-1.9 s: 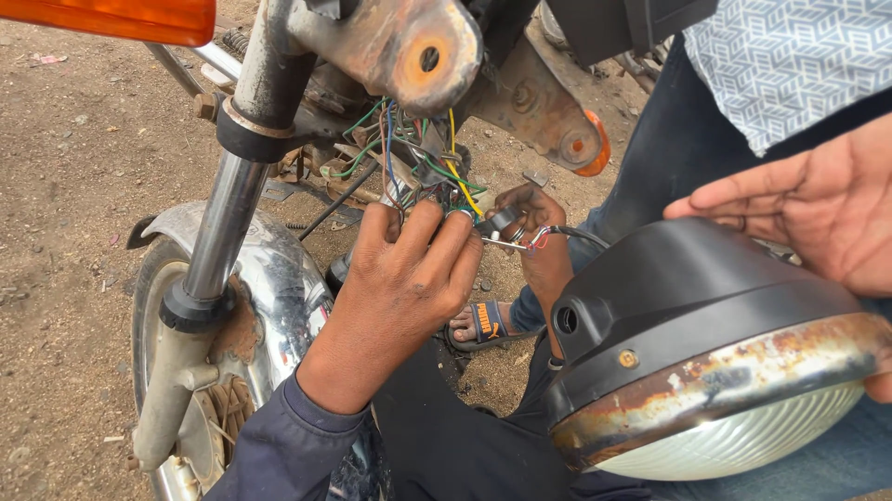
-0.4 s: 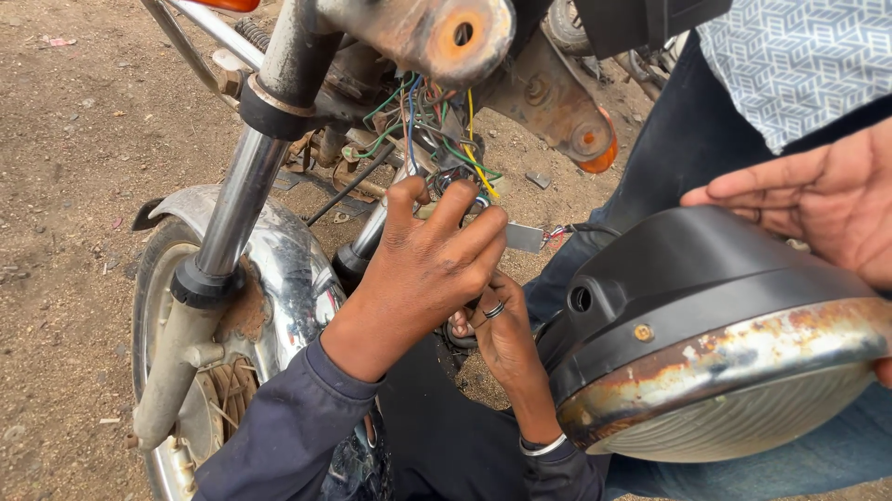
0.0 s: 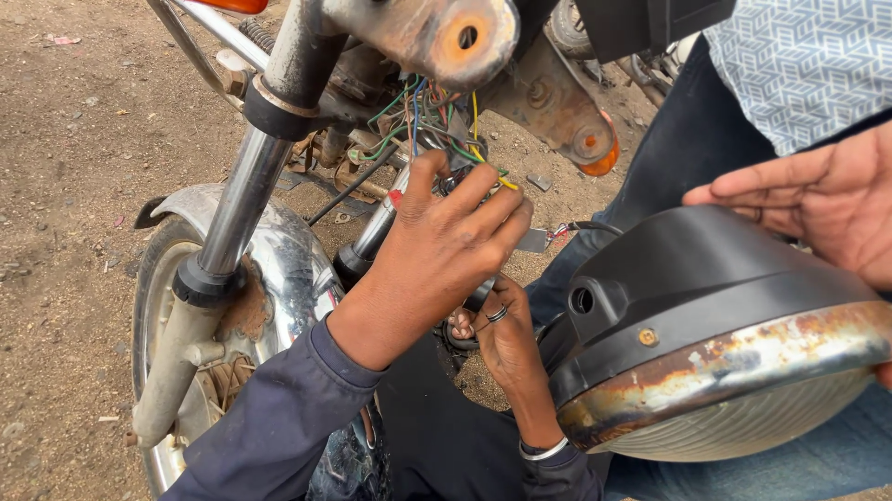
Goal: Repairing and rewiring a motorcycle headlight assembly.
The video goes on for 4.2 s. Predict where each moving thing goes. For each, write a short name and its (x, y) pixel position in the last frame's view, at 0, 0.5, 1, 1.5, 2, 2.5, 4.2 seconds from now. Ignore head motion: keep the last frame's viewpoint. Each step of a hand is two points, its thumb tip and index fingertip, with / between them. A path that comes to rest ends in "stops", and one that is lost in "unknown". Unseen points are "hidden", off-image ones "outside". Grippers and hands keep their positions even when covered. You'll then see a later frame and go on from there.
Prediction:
black electrical tape roll: (479, 292) (486, 290) (487, 291) (489, 294) (498, 293) (536, 298) (628, 318)
grey wiring connector with coloured wires: (531, 241) (529, 239) (529, 239) (520, 239) (523, 244) (575, 250) (595, 221)
left hand: (489, 237)/(499, 215) (488, 245)/(491, 224) (487, 244)/(494, 228) (478, 239)/(486, 222) (484, 257)/(500, 226) (510, 298)/(538, 260) (590, 235)/(583, 216)
right hand: (492, 288)/(466, 279) (494, 288)/(472, 274) (501, 310)/(475, 291) (466, 335)/(468, 306) (484, 330)/(485, 308) (525, 345)/(522, 327) outside/(848, 374)

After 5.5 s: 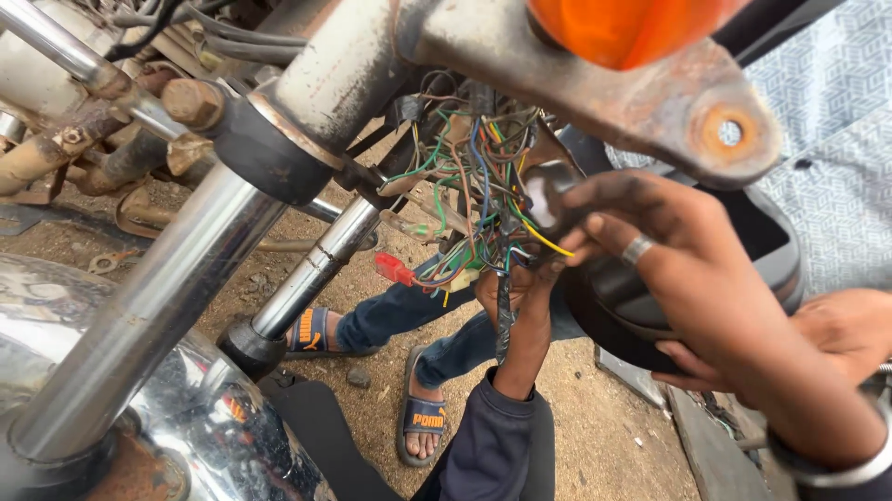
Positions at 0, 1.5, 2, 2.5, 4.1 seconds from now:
black electrical tape roll: (552, 195) (528, 158) (529, 163) (518, 182) hidden
grey wiring connector with coloured wires: hidden (560, 245) (560, 247) (553, 256) (595, 261)
left hand: (557, 268)/(538, 280) (551, 256)/(534, 249) (547, 254)/(527, 241) (536, 260)/(513, 250) (589, 281)/(571, 265)
right hand: (592, 225)/(571, 207) (531, 203)/(526, 164) (532, 207)/(525, 174) (544, 210)/(531, 180) (561, 316)/(612, 271)

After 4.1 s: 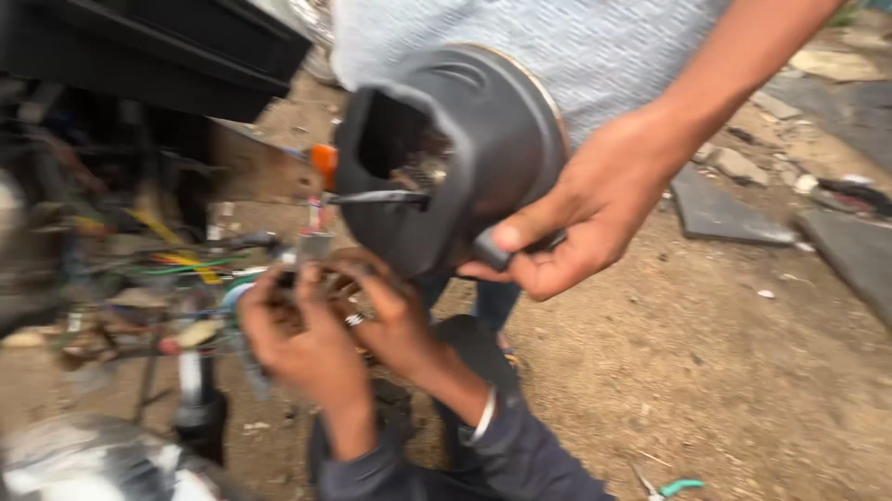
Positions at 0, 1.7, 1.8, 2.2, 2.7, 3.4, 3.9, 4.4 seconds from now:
black electrical tape roll: hidden hidden hidden (326, 337) (249, 309) (141, 314) (219, 252) (237, 277)
grey wiring connector with coloured wires: (315, 250) hidden hidden (262, 271) (238, 303) (253, 298) (266, 294) (255, 297)
right hand: (332, 305)/(344, 248) (310, 331)/(304, 304) (345, 317)/(339, 290) (336, 371)/(341, 346) (301, 336)/(311, 286) (177, 301)/(105, 276) (280, 252)/(225, 215) (277, 318)/(266, 259)

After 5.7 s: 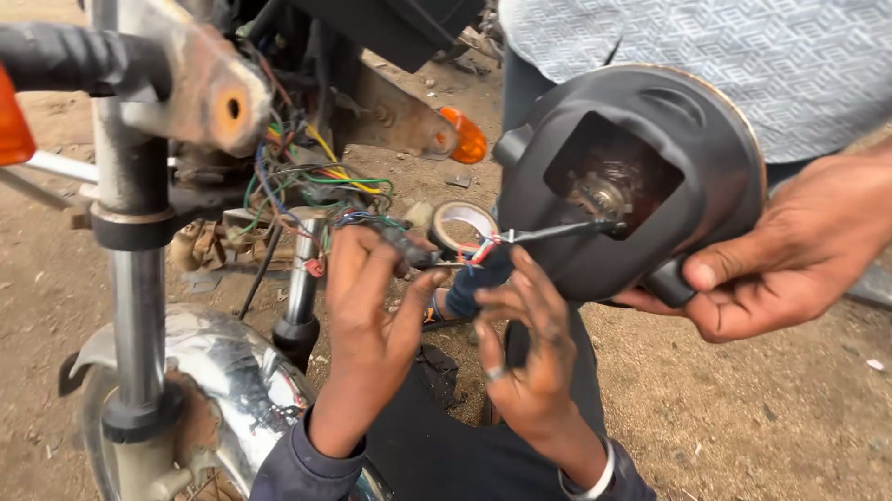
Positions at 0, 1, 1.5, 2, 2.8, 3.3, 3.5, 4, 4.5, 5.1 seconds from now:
black electrical tape roll: (464, 228) (462, 258) (466, 315) (473, 297) (424, 213) (428, 235) (427, 230) (436, 224) (437, 236) (381, 233)
grey wiring connector with coloured wires: (449, 264) (462, 270) (455, 255) (441, 263) (431, 263) (433, 266) (436, 267) (438, 266) (417, 265) (390, 264)
left hand: (431, 273)/(410, 257) (440, 281)/(402, 281) (440, 269)/(397, 274) (420, 280)/(395, 291) (400, 288)/(403, 261) (407, 284)/(397, 265) (410, 284)/(399, 264) (428, 282)/(416, 257) (408, 292)/(408, 262) (390, 286)/(385, 259)
right hand: (488, 324)/(520, 277) (461, 296)/(480, 272) (464, 361)/(483, 334) (521, 352)/(510, 289) (431, 200)/(464, 150) (421, 220)/(423, 192) (447, 225)/(421, 185) (457, 223)/(414, 184) (456, 220)/(426, 190) (500, 397)/(509, 344)

